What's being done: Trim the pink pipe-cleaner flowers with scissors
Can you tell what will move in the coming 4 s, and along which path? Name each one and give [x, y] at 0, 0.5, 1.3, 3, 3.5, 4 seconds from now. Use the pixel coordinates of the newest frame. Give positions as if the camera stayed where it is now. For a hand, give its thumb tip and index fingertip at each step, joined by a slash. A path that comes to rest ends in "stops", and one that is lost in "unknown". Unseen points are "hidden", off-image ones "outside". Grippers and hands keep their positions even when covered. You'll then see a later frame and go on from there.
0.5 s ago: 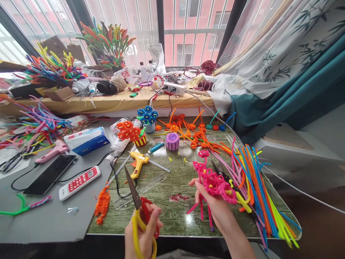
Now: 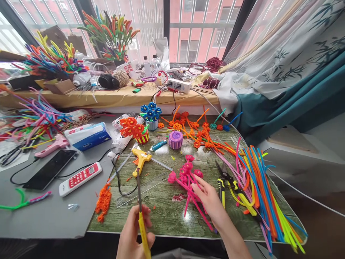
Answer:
scissors with yellow and red handles: [141, 213] [158, 216] [147, 217] hidden hidden [104, 225]
bunch of pink pipe-cleaner flowers: [199, 182] [183, 176] stops
single pink pipe-cleaner flower: hidden hidden [205, 170] hidden hidden [137, 246]
left hand: [154, 226]/[148, 212] [164, 218]/[160, 210] [156, 215]/[153, 213] unknown

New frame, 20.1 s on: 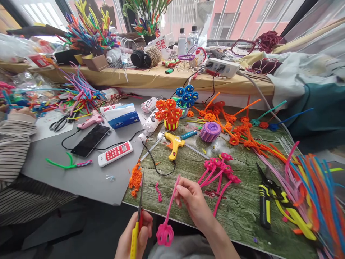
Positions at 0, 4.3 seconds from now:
single pink pipe-cleaner flower: [167, 222] [179, 207]
right hand: [174, 186]/[172, 195] [179, 202]/[178, 208]

